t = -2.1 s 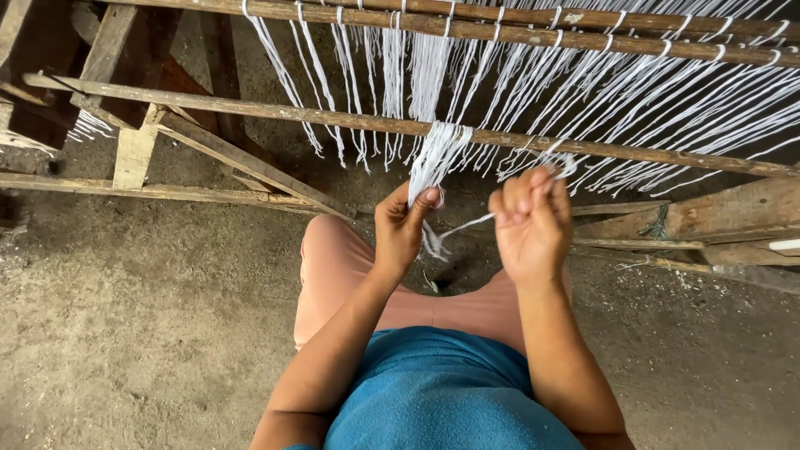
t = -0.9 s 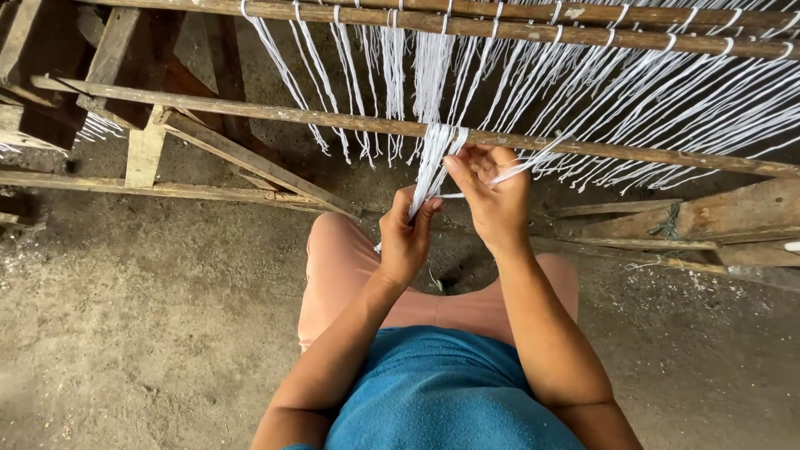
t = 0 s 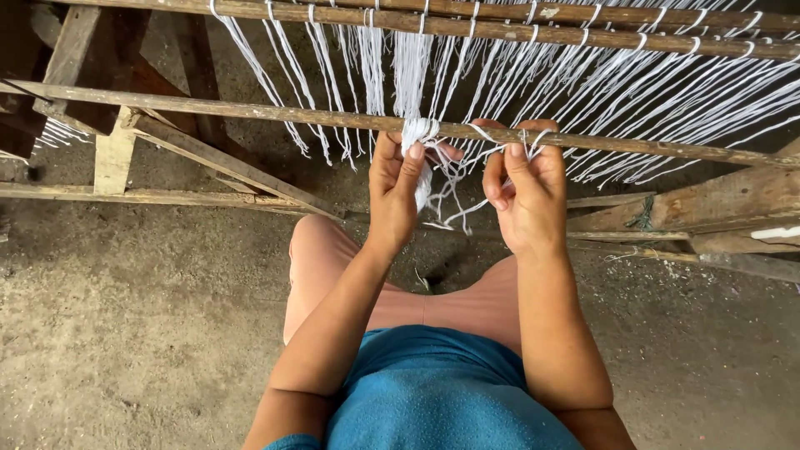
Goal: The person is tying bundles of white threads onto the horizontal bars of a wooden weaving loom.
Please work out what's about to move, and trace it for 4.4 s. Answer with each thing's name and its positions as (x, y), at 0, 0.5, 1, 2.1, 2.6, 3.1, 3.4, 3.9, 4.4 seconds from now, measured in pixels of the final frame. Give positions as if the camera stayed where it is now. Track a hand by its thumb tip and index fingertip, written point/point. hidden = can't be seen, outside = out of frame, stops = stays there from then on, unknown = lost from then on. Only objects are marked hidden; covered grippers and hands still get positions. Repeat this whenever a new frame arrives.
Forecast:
bundle of white threads: (419, 148) (408, 139) (409, 140) (367, 147) (367, 149) (407, 139) (403, 144) (402, 147) (392, 146)
white thread strand: (535, 145) (527, 151) (504, 178) outside outside (701, 225) stops
white thread strand: (481, 135) (476, 148) (463, 168) outside outside (694, 206) stops
white thread strand: hidden hidden hidden hidden hidden hidden hidden (418, 158) (488, 167)
left hand: (415, 141)/(420, 141) (418, 146)/(427, 151) (410, 149)/(416, 148) (374, 163)/(368, 168) (375, 164)/(370, 168) (408, 162)/(409, 157) (407, 171)/(409, 166) (408, 167)/(405, 160) (390, 170)/(387, 158)
right hand: (517, 146)/(522, 144) (484, 157)/(479, 116) (427, 225)/(418, 233) (779, 181)/(774, 184) outside (493, 228)/(489, 232) (419, 162)/(417, 153) (429, 153)/(428, 147) (464, 152)/(431, 157)

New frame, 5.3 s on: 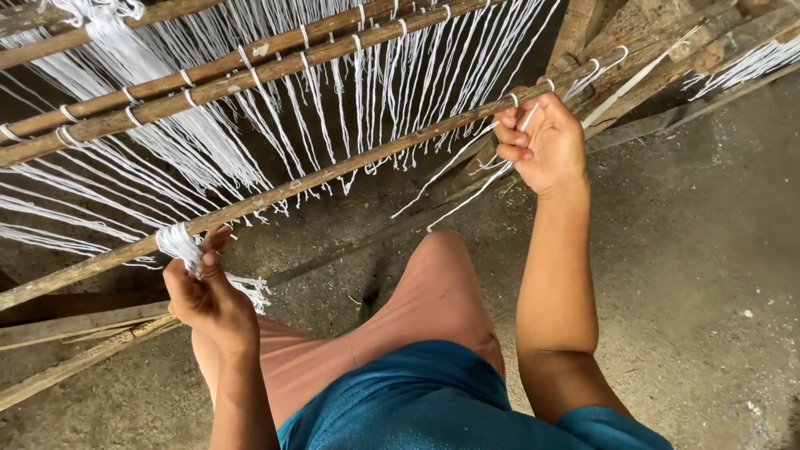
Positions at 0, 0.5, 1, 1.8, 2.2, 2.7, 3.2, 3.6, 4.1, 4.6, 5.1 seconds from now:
bundle of white threads: (182, 247) (193, 242) (205, 215) (204, 220) (204, 224) (184, 231) (181, 239) (196, 228) (196, 216) (182, 226) (191, 219)
white thread strand: (528, 122) (525, 111) (445, 169) (445, 169) (445, 169) (445, 169) (445, 169) (445, 169) hidden hidden hidden
white thread strand: (469, 148) (501, 120) (488, 126) (488, 126) (488, 126) (488, 126) (488, 126) (488, 126) hidden hidden hidden
white thread strand: hidden hidden hidden (68, 324) outside (240, 255) (435, 167) (410, 172) (411, 158) stops
white thread strand: hidden hidden hidden hidden hidden (180, 266) (369, 197) (397, 172) (392, 163) stops
white thread strand: hidden hidden hidden hidden hidden hidden hidden hidden hidden (231, 227) (240, 196)
left hand: (205, 251)/(213, 256) (211, 247)/(221, 253) (210, 241)/(216, 225) (208, 245)/(217, 231) (217, 251)/(216, 236) (194, 248)/(198, 236) (196, 248)/(210, 243) (207, 251)/(218, 246) (202, 250)/(212, 236) (180, 254)/(191, 244) (190, 247)/(202, 241)
right hand: (533, 99)/(521, 113) (508, 122)/(482, 145) (319, 242)/(325, 245) (282, 189)/(275, 186) (227, 217)/(224, 215) (329, 164)/(313, 169) (471, 111)/(439, 140) (380, 205)/(380, 216) (362, 264)/(382, 255) (235, 207)/(227, 199) (206, 213)/(208, 208)

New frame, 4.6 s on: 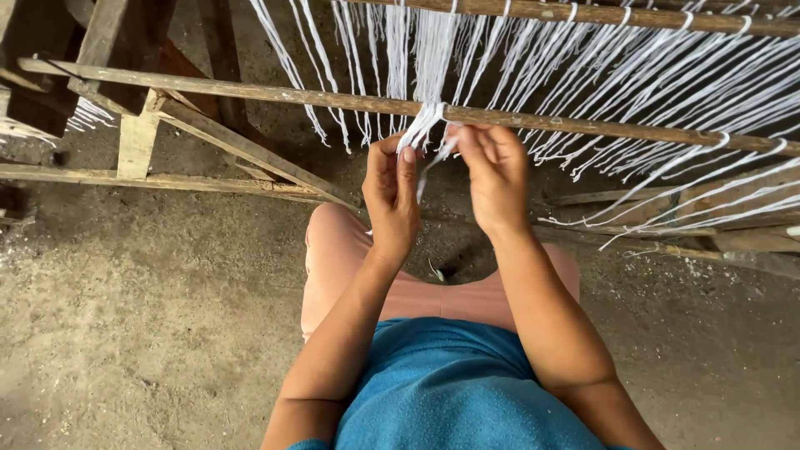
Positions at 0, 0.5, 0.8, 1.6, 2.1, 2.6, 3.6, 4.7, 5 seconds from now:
bundle of white threads: (421, 127) (422, 126) (420, 123) (372, 123) (388, 119) stops
white thread strand: (442, 150) (469, 128) (476, 129) (608, 162) (620, 163) (610, 161) stops
white thread strand: hidden hidden hidden (561, 156) (581, 160) (559, 153) stops
white thread strand: hidden hidden hidden hidden hidden hidden (439, 122) (507, 146) (511, 163)
white thread strand: hidden hidden hidden hidden hidden hidden (399, 116) (466, 140) (476, 155)
left hand: (407, 150)/(415, 146) (413, 148)/(420, 149) (408, 138)/(414, 136) (375, 134)/(388, 139) (384, 138)/(386, 134) (390, 153)/(385, 158) (382, 146)/(394, 142) stops
right hand: (461, 135)/(456, 125) (433, 128)/(434, 124) (446, 131)/(447, 126) (636, 135)/(584, 149) (457, 232)/(469, 233) (396, 130)/(399, 122) (424, 132)/(416, 127) (475, 159)/(444, 172) (446, 200)/(442, 217)

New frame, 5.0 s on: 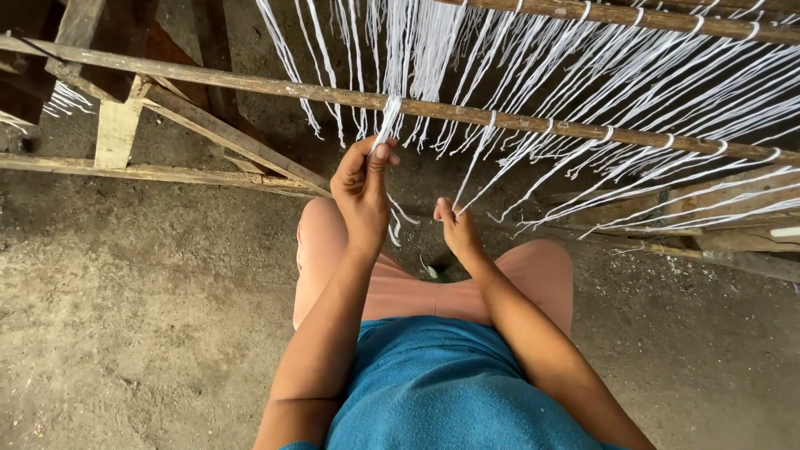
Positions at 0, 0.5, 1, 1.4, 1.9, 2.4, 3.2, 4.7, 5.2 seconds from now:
bundle of white threads: (389, 121) (389, 116) (325, 110) (332, 112) (333, 113) (308, 106) (319, 108) (304, 111) (298, 111)
white thread strand: (510, 165) (468, 143) stops
white thread strand: (476, 156) (427, 135) stops
white thread strand: hidden hidden (360, 144) (354, 122) (375, 159) (363, 190) (396, 160) (318, 141) (318, 141)
left hand: (382, 143)/(394, 141) (376, 144)/(386, 142) (320, 131)/(333, 130) (327, 142)/(337, 137) (328, 139)/(341, 134) (303, 127)/(313, 118) (326, 132)/(334, 127) (287, 134)/(308, 130) (282, 136)/(297, 132)
right hand: (441, 199)/(436, 216) (398, 171)/(396, 173) (406, 132)/(397, 109) (395, 115)/(382, 103) (416, 108)/(378, 93) (419, 129)/(379, 135) (400, 158)/(389, 135) (354, 210)/(364, 230) (316, 116)/(313, 116)

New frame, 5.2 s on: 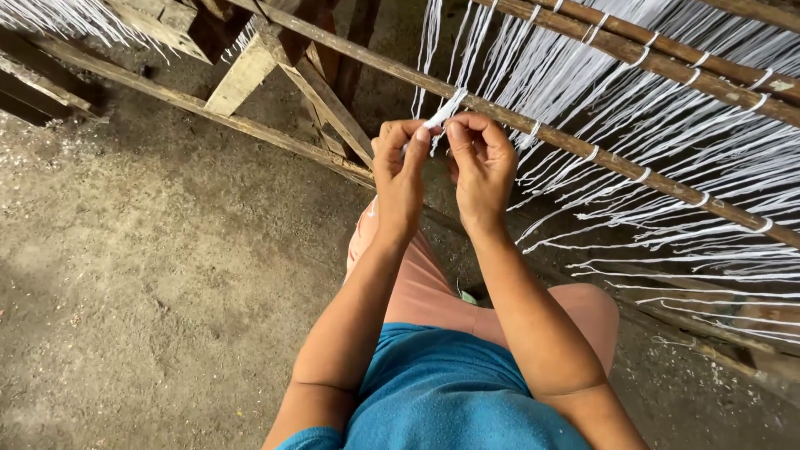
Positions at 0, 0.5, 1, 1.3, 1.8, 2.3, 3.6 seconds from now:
bundle of white threads: (444, 112) (441, 108) (442, 106) (429, 97) (432, 98) (428, 113) (423, 106)
white thread strand: hidden hidden hidden (461, 113) (466, 111) (450, 124) (466, 167)
left hand: (426, 131)/(436, 131) (436, 129)/(439, 128) (431, 122)/(434, 126) (410, 91)/(419, 93) (427, 110)/(432, 113) (430, 143)/(432, 143) (404, 140)/(418, 135)
right hand: (456, 121)/(452, 120) (435, 121)/(437, 116) (438, 119)/(441, 117) (466, 125)/(463, 120) (466, 128)/(468, 125) (448, 125)/(447, 117) (435, 235)/(442, 244)

